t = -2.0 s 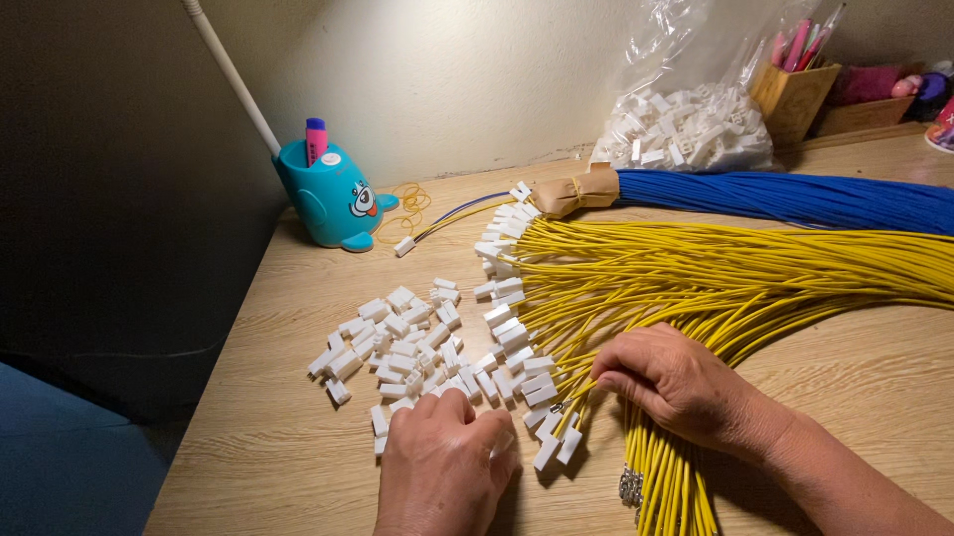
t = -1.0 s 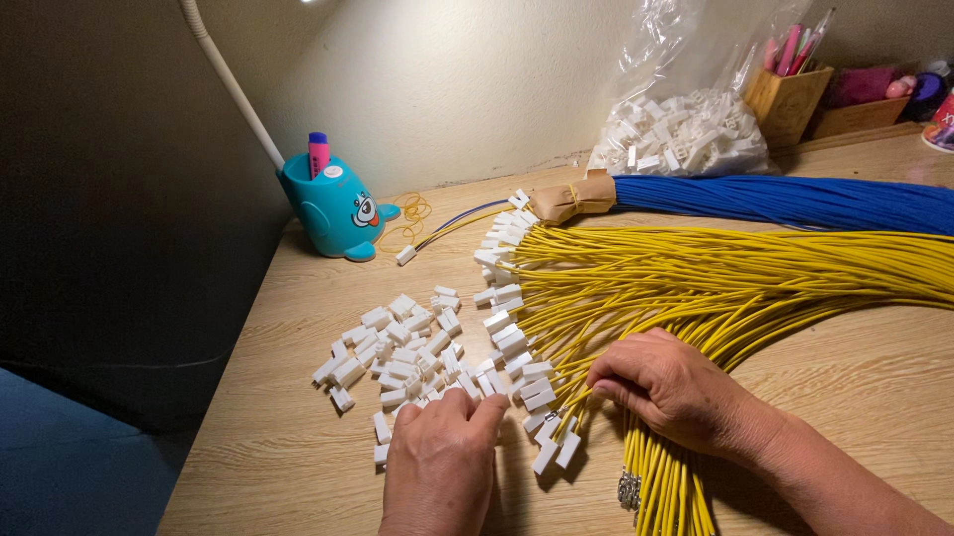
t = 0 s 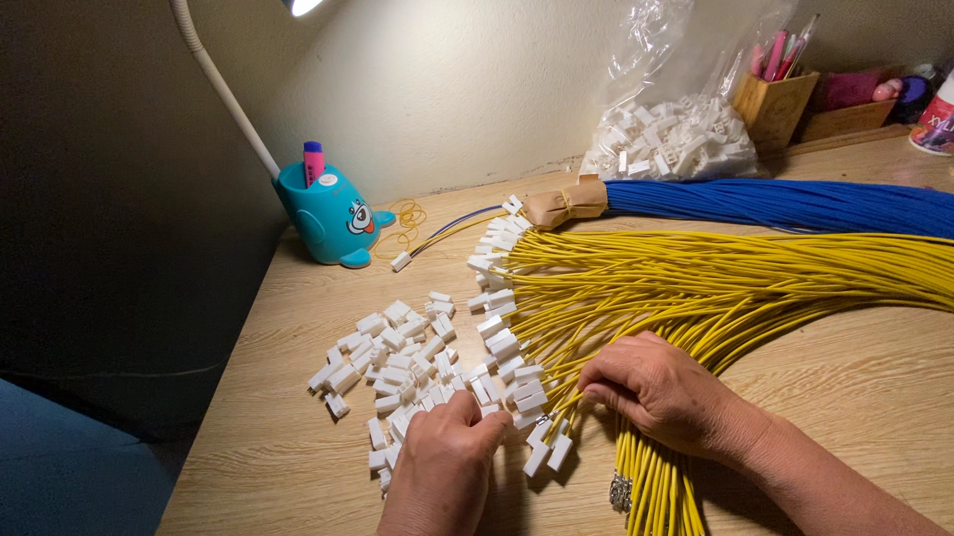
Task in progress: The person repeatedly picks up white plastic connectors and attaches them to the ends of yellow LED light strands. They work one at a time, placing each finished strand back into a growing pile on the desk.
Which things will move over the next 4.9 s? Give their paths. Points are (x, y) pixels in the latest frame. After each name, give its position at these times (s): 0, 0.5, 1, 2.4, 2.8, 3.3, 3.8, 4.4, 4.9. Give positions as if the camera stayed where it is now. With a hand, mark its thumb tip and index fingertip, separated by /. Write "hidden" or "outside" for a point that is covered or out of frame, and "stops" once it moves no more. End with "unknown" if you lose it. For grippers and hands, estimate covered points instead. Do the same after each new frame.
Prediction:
white plastic connector: hidden hidden (532, 359) (550, 372) (552, 372) (553, 372) (553, 363) hidden hidden
yellow wire strand: (580, 395) (580, 392) (590, 354) (576, 369) (574, 371) (572, 371) (570, 370) (581, 382) (589, 392)
left hand: (484, 439)/(492, 436) (482, 450)/(497, 428) (525, 348)/(527, 337) (545, 356)/(537, 360) (546, 360)/(536, 360) (550, 361)/(539, 360) (556, 360)/(545, 358) (463, 461)/(472, 428) (487, 486)/(487, 485)
right hand: (583, 393)/(586, 393) (584, 394)/(587, 392) (605, 355)/(588, 349) (585, 372)/(582, 369) (583, 370)/(588, 376) (578, 373)/(583, 372) (573, 378)/(573, 371) (614, 433)/(630, 434) (601, 379)/(606, 384)

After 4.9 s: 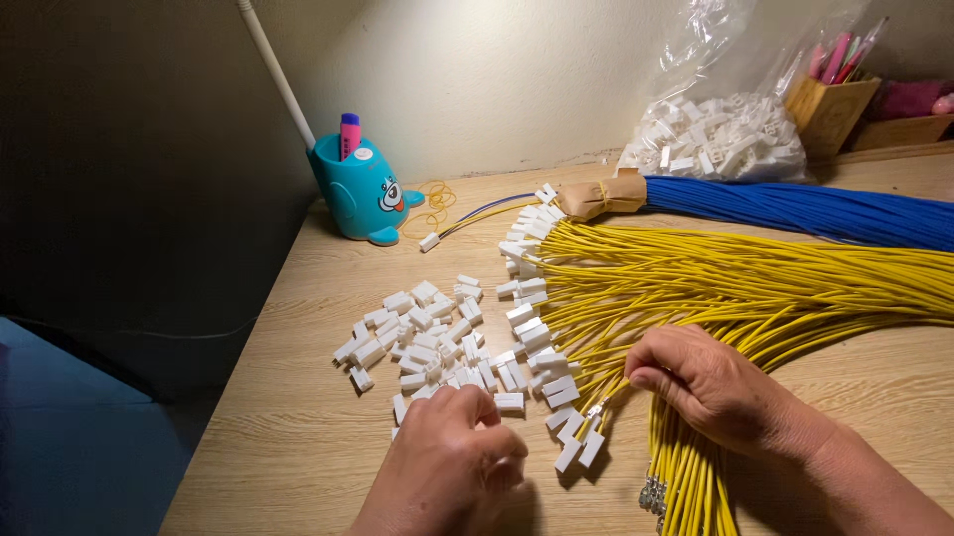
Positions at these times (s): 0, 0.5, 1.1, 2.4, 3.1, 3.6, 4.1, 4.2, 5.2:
white plastic connector: hidden (563, 383) (561, 383) (571, 377) (577, 373) (587, 380) (559, 362) hidden hidden
yellow wire strand: hidden hidden (611, 379) (612, 378) (609, 376) (612, 383) (618, 355) hidden hidden
left hand: (512, 471)/(513, 470) (560, 377)/(565, 355) (548, 371)/(544, 372) (556, 368)/(552, 368) (586, 380)/(567, 363) (591, 391)/(578, 377) (553, 376)/(536, 337) (577, 386)/(559, 357) (580, 361)/(583, 354)
right hand: (634, 375)/(638, 381) (638, 363)/(629, 366) (630, 377)/(628, 376) (630, 377)/(629, 375) (624, 374)/(625, 377) (611, 382)/(617, 386) (649, 425)/(640, 415) (653, 424)/(643, 420) (639, 382)/(618, 371)

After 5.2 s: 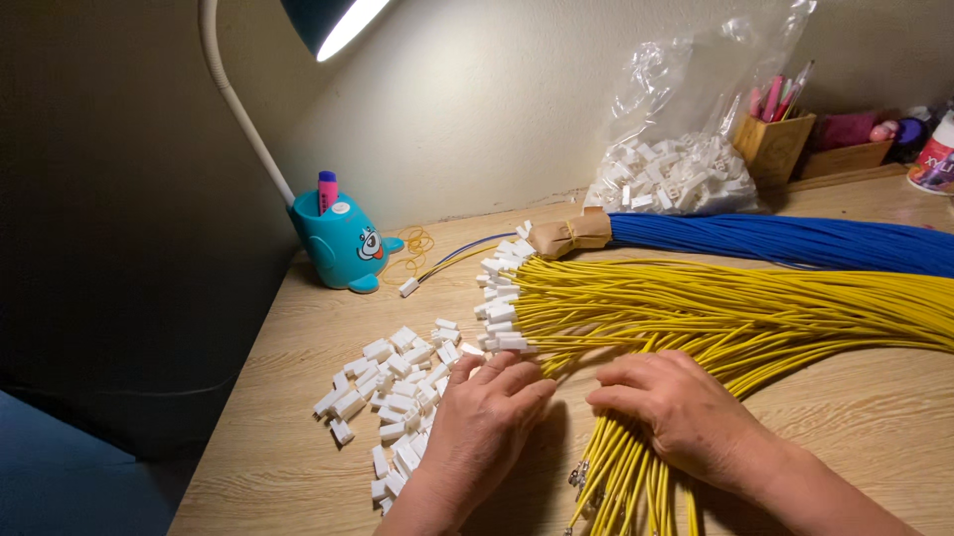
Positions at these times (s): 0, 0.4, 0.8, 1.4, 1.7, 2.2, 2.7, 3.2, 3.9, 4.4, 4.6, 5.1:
white plastic connector: hidden hidden hidden (491, 388) (526, 414) (520, 412) (530, 419) (541, 424) (554, 438) (499, 353) hidden hidden
yellow wire strand: hidden hidden (574, 424) (601, 387) (581, 419) (580, 412) (577, 420) (577, 425) (575, 441) (560, 366) hidden hidden
left hand: (550, 397)/(552, 390) (419, 364)/(427, 353) (473, 353)/(468, 361) (479, 369)/(491, 364) (521, 403)/(525, 386) (510, 407)/(513, 393) (520, 412)/(513, 400) (538, 429)/(537, 410) (556, 446)/(545, 426) (500, 360)/(497, 349) (488, 355)/(487, 325) (480, 437)/(490, 440)
right hand: (610, 414)/(591, 404) (599, 457)/(608, 461) (597, 417)/(590, 412) (627, 394)/(617, 382) (606, 420)/(598, 414) (609, 420)/(599, 408) (599, 424)/(596, 416) (590, 425)/(600, 425) (571, 446)/(573, 440) (578, 446)/(564, 426) (586, 454)/(577, 440) (582, 444)/(574, 427)

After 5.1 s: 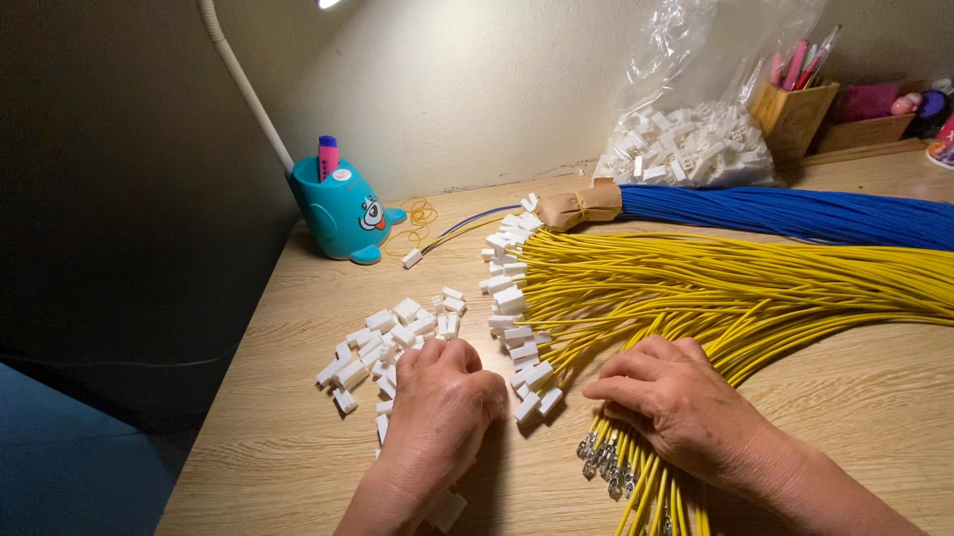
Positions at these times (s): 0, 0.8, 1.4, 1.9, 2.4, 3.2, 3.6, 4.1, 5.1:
white plastic connector: hidden (555, 383) (554, 392) (556, 391) (565, 392) (506, 331) hidden hidden hidden
yellow wire strand: hidden (609, 412) (603, 384) (600, 392) (597, 389) (584, 326) hidden hidden hidden
yellow wire strand: hidden hidden hidden hidden hidden (582, 401) (590, 409) (590, 404) (611, 367)
left hand: (489, 408)/(499, 412) (545, 384)/(549, 378) (545, 394)/(554, 379) (543, 389)/(552, 378) (568, 404)/(565, 383) (526, 371)/(534, 349) (513, 355)/(524, 320) (487, 378)/(464, 364) (549, 395)/(545, 393)
right hand: (593, 416)/(584, 400) (614, 402)/(611, 404) (615, 384)/(614, 381) (613, 391)/(613, 391) (607, 387)/(611, 386) (604, 406)/(587, 390) (591, 402)/(591, 398) (595, 403)/(593, 393) (626, 371)/(621, 363)

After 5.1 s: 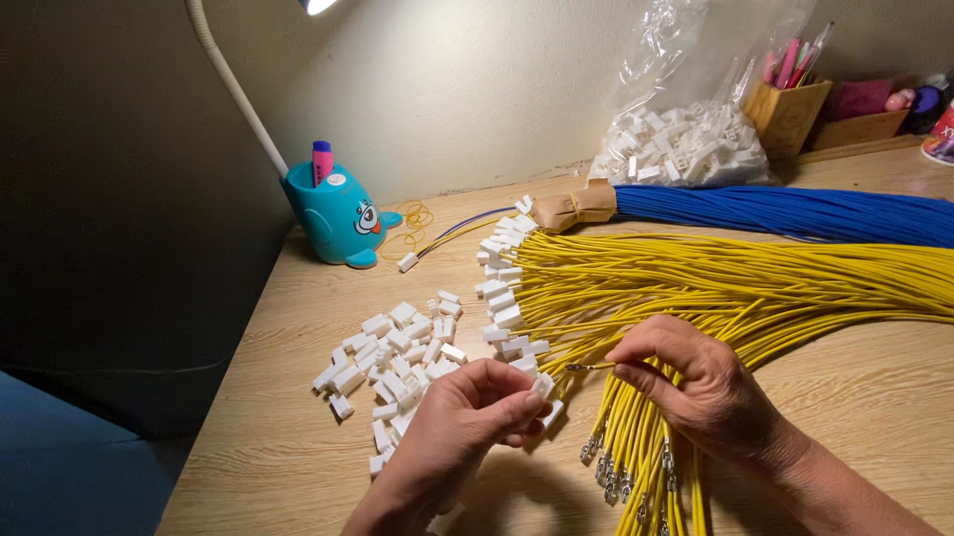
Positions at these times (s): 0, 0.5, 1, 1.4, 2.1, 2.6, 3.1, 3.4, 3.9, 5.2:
white plastic connector: (541, 386) (543, 393) (545, 396) (559, 398) (537, 350) hidden hidden hidden hidden hidden
yellow wire strand: (602, 366) (591, 384) (586, 391) (584, 394) (584, 342) hidden hidden hidden hidden hidden
white plastic connector: hidden hidden hidden hidden hidden hidden hidden hidden (536, 382) (563, 395)
yellow wire strand: hidden hidden hidden hidden hidden hidden (600, 417) (600, 417) (607, 376) (594, 393)
left hand: (541, 396)/(537, 394) (538, 395)/(548, 387) (536, 394)/(550, 386) (555, 395)/(559, 389) (531, 362)/(533, 352) (475, 345)/(474, 325) (484, 403)/(455, 376) (458, 384)/(457, 384) (540, 389)/(535, 379) (567, 406)/(552, 379)
right hand: (618, 370)/(612, 362) (608, 388)/(597, 377) (602, 392)/(593, 382) (596, 395)/(593, 389) (617, 377)/(596, 360) (616, 426)/(609, 420) (605, 412)/(604, 408) (605, 410)/(601, 406) (620, 375)/(611, 369) (605, 393)/(596, 382)

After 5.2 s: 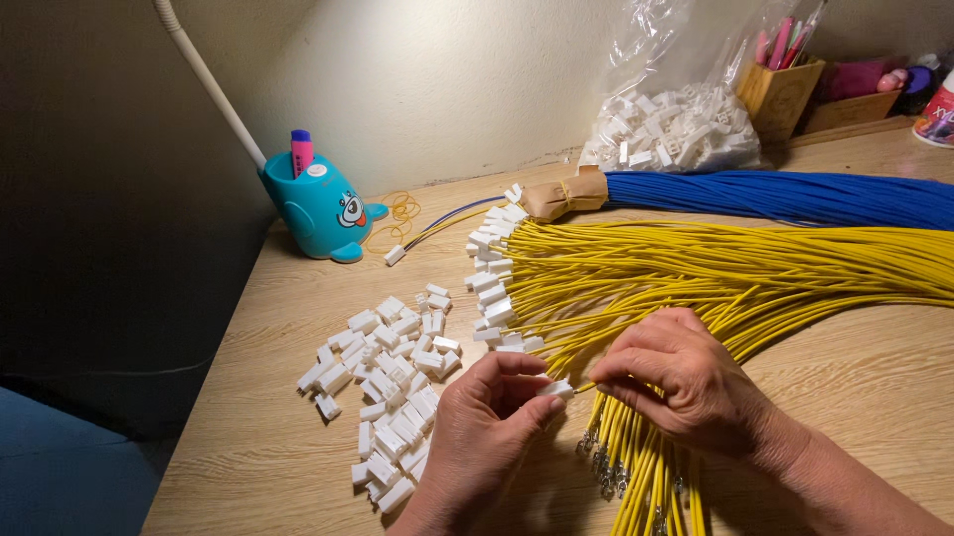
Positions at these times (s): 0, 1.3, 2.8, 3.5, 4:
yellow wire strand: hidden hidden (590, 381) (600, 351) (596, 366)
left hand: (560, 401)/(545, 373) (568, 413)/(546, 363) (459, 480)/(444, 451) (530, 388)/(528, 376) (531, 383)/(549, 379)
right hand: (598, 387)/(590, 377) (600, 384)/(594, 383) (602, 379)/(593, 371) (620, 351)/(620, 348) (609, 361)/(605, 357)

